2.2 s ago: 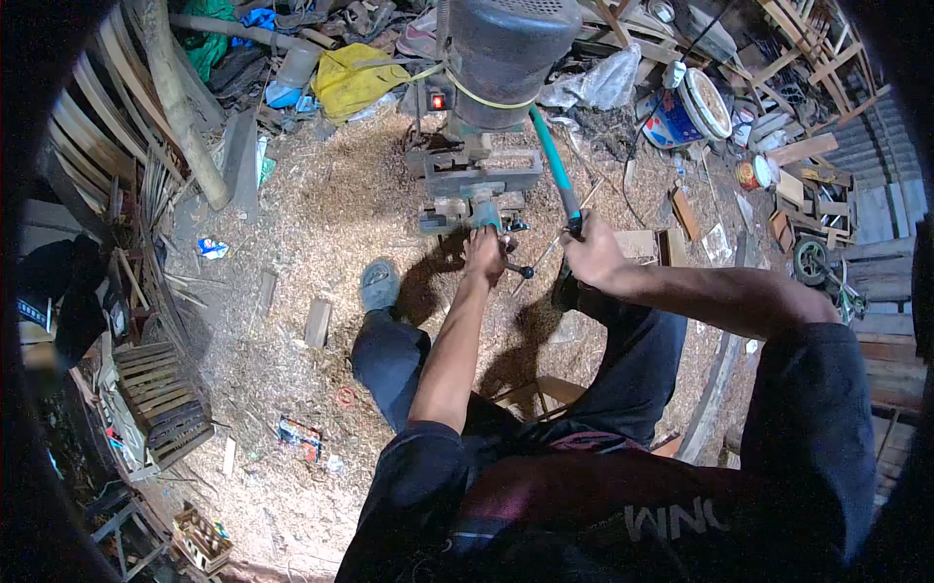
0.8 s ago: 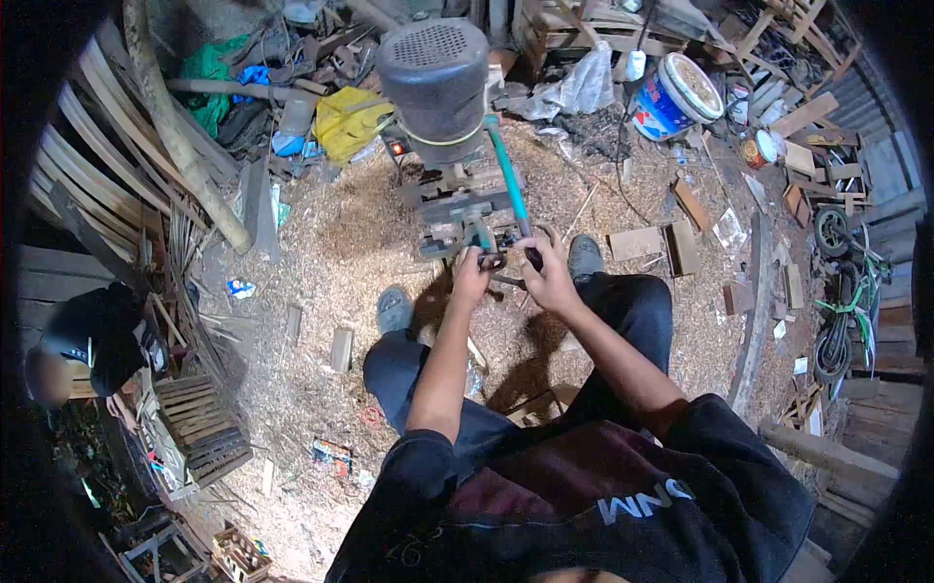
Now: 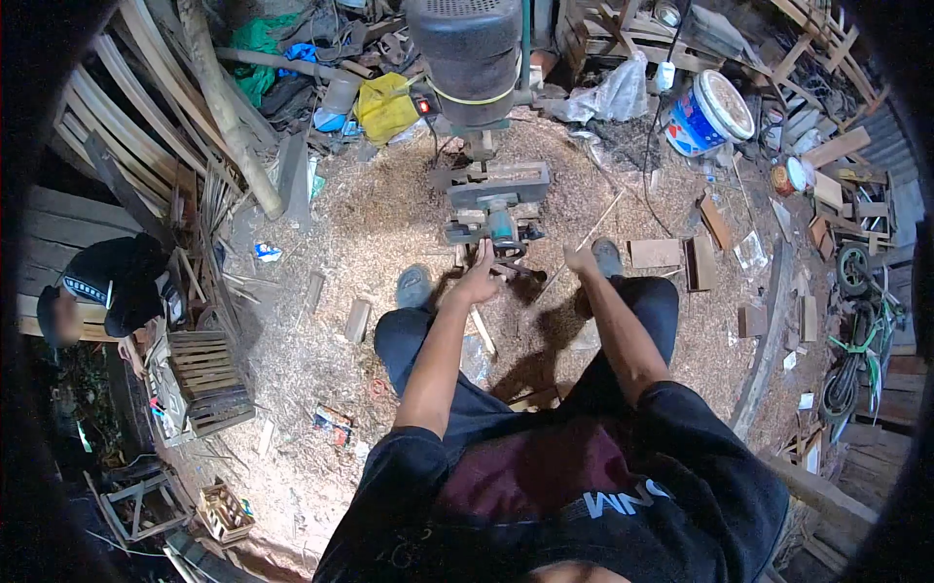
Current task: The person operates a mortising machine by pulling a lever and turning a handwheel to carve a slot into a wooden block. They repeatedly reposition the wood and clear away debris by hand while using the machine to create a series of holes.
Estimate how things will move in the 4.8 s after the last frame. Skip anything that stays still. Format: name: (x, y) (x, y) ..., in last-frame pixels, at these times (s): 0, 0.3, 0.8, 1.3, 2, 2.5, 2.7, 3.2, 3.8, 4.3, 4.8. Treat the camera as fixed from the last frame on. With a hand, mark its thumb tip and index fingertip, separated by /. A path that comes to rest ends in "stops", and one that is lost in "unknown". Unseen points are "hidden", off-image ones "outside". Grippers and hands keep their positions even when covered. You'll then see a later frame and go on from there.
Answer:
teal lever with black grip: (525, 44) (525, 44) (525, 44) (525, 44) outside (550, 62) (555, 132) (532, 117) (544, 132) (538, 148) (539, 173)
left hand: (502, 278)/(487, 237) (500, 278)/(485, 238) (499, 278)/(482, 240) (484, 238)/(481, 225) (506, 29)/(476, 4) (495, 57)/(473, 22) (499, 107)/(467, 58) (487, 222)/(476, 202) (501, 250)/(498, 241) stops
right hand: (564, 238)/(571, 243) (561, 256)/(562, 272) (537, 254)/(523, 273) (553, 215)/(558, 222) outside outside/(549, 30) (588, 110)/(566, 140) (524, 117)/(531, 128) (556, 165)/(567, 171) (556, 177)/(570, 195) (543, 210)/(560, 216)

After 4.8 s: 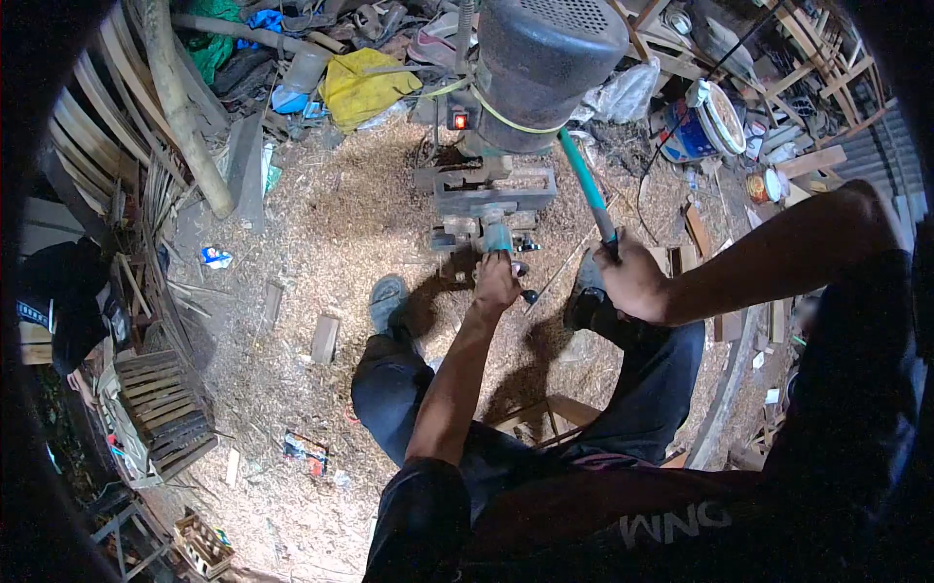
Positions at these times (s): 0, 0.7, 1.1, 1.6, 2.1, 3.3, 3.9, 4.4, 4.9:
teal lever with black grip: (593, 197) (553, 212) (545, 204) (586, 198) (635, 18) (599, 21) (599, 21) (599, 21) outside
crank handle with black ball knob: (525, 294) (525, 294) (525, 294) (525, 294) (525, 294) (508, 289) stops
left hand: (513, 272)/(507, 255) (515, 269)/(510, 260) (515, 268)/(513, 259) (505, 282)/(506, 258) (501, 290)/(489, 268) (496, 307)/(476, 265) (492, 303)/(475, 265) (612, 88)/(589, 46) (654, 8)/outside
right hand: (595, 244)/(609, 249) (552, 265)/(556, 266) (541, 265)/(546, 252) (598, 299)/(598, 281) (711, 64)/(703, 30) (535, 277)/(518, 282) (544, 280)/(537, 291) (624, 112)/(600, 117) outside

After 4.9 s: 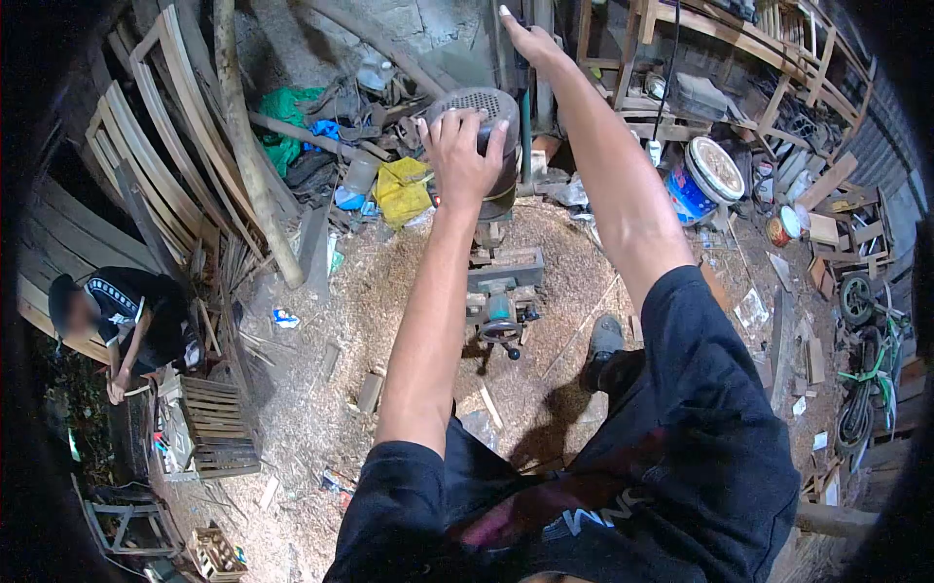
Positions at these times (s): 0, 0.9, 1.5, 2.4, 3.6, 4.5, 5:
teal lever with black grip: (525, 87) (548, 215) (538, 227) (529, 246) (534, 268) (531, 270) (545, 194)
left hand: (501, 126)/(486, 117) (477, 192)/(469, 152) (484, 305)/(479, 298) (494, 333)/(496, 322) (497, 328)/(495, 320) (498, 330)/(494, 318) (505, 338)/(499, 323)
right hand: (504, 13)/(518, 39) (565, 215)/(563, 250) (529, 227)/(539, 225) (534, 263)/(554, 279) (538, 307)/(551, 310) (533, 320)/(537, 306) (586, 176)/(550, 166)

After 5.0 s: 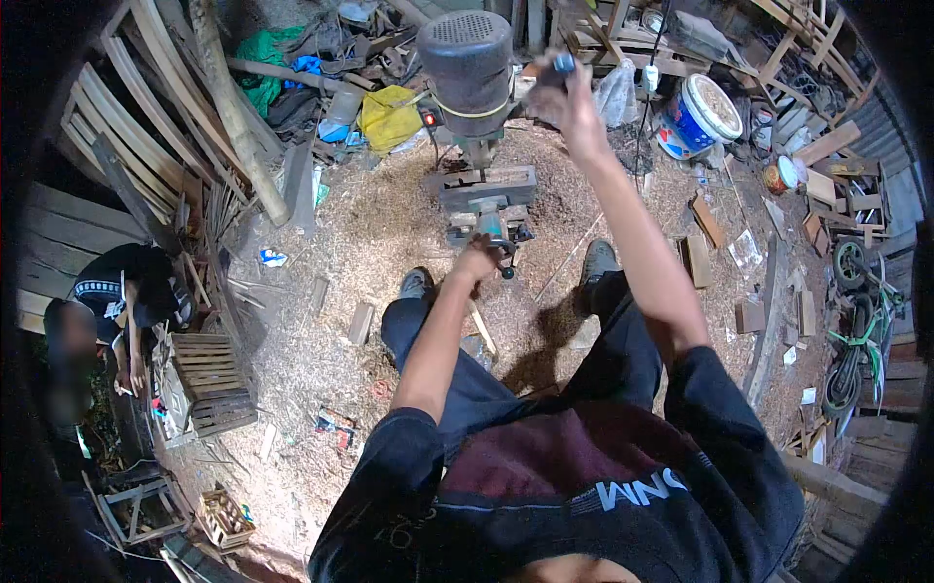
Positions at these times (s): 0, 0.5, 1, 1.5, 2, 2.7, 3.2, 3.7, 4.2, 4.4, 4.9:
teal lever with black grip: (543, 85) (505, 35) (505, 35) (505, 35) (505, 35) (533, 62) (542, 137) (529, 129) (527, 163) (528, 171) (530, 194)
crank handle with black ball knob: (505, 270) (505, 269) (494, 270) (483, 269) stops
left hand: (498, 254)/(492, 239) (483, 262)/(474, 240) (477, 260)/(473, 242) (473, 243)/(472, 236) (493, 51)/(466, 23) (490, 69)/(470, 34) (470, 164)/(456, 140) (489, 251)/(486, 243) (486, 247)/(484, 238) stops
right hand: (585, 73)/(546, 67) (554, 216)/(559, 224) (520, 256)/(509, 269) (539, 234)/(528, 249) (534, 5)/(532, 17) outside/(531, 28) (564, 114)/(546, 144) (541, 156)/(552, 165) (534, 188)/(555, 201) (535, 205)/(551, 211) (528, 242)/(537, 243)

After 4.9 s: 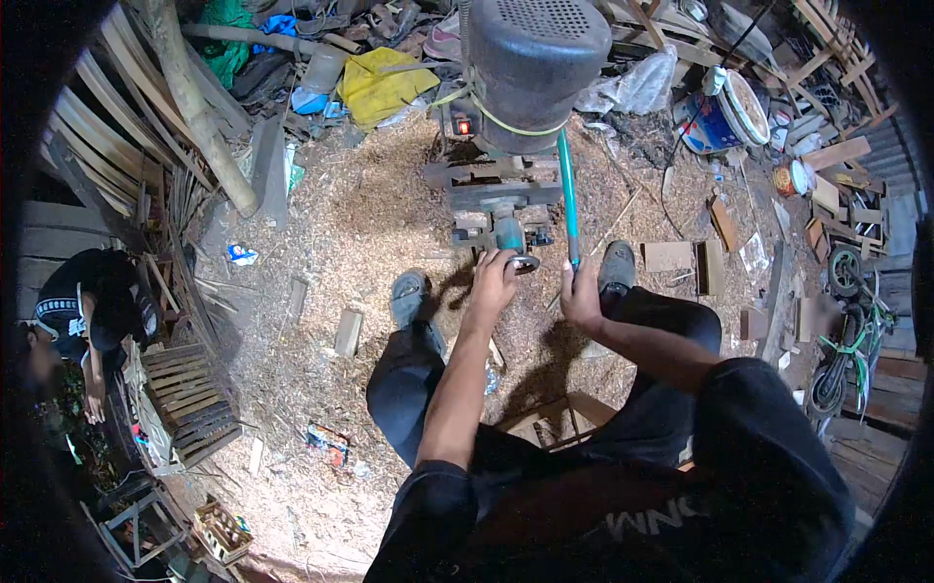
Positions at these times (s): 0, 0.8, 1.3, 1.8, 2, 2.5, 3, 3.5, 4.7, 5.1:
teal lever with black grip: (571, 204) (575, 197) (674, 76) (621, 12) (621, 12) (621, 12) (621, 12) (621, 12) (618, 135) (627, 153)
crank handle with black ball knob: (510, 299) (510, 299) (510, 299) (508, 291) (498, 287) (487, 291) (482, 288) (475, 275) stops
left hand: (512, 263)/(513, 254) (514, 265)/(513, 249) (512, 284)/(504, 270) (515, 301)/(505, 289) (511, 301)/(504, 291) (499, 302)/(491, 288) (491, 299)/(481, 295) (601, 21)/outside (508, 228)/(497, 214) (515, 269)/(510, 254)
right hand: (566, 265)/(575, 266) (578, 271)/(582, 254) (726, 93)/(707, 55) (558, 295)/(556, 278) (555, 298)/(552, 283) (546, 304)/(547, 282) (548, 292)/(552, 280) outside (672, 142)/(655, 181) (636, 194)/(649, 210)

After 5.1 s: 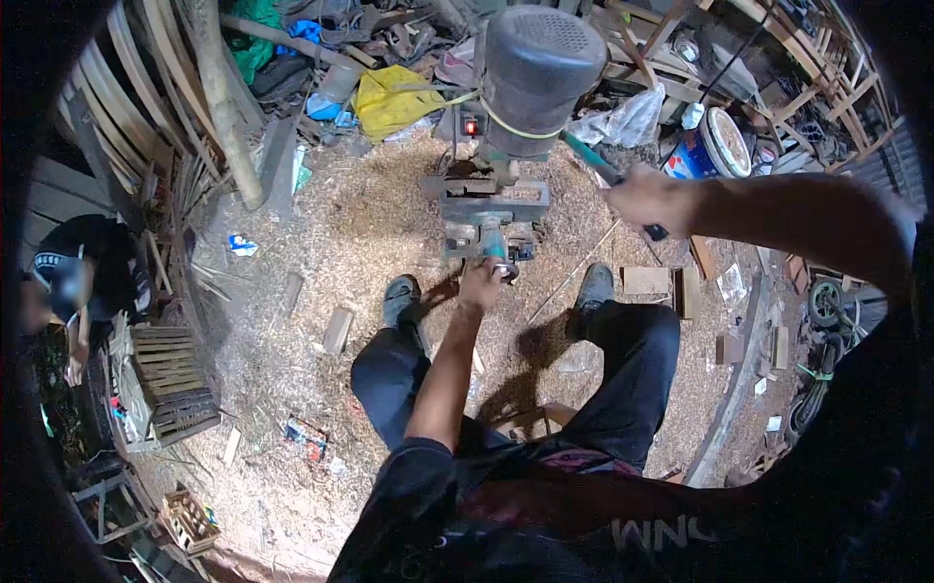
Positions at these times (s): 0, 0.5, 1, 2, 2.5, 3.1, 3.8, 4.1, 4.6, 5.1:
teal lever with black grip: (604, 172) (591, 203) (576, 213) (545, 214) (547, 211) (618, 101) (587, 90) (587, 90) (587, 90) (605, 22)
metal handwheel: (495, 271) (492, 270) (495, 269) (497, 268) (498, 268) (498, 278) (501, 280) (502, 283) (521, 305) (521, 305)
crank handle with black ball knob: (464, 284) (464, 284) (464, 284) hidden hidden (477, 297) (470, 290) (473, 293) (497, 324) hidden
left hand: (502, 274)/(498, 261) (499, 273)/(497, 259) (503, 268)/(502, 260) (498, 269)/(498, 261) (503, 273)/(503, 261) (482, 301)/(465, 287) (470, 294)/(463, 293) (464, 296)/(459, 298) (518, 188)/(484, 151) (598, 72)/(591, 32)
right hand: (606, 200)/(618, 215) (588, 241)/(599, 248) (573, 258)/(585, 262) (537, 268)/(548, 265) (547, 273)/(555, 265) (651, 139)/(670, 104) (505, 291)/(515, 266) (508, 288)/(515, 265) (581, 165)/(580, 160) outside

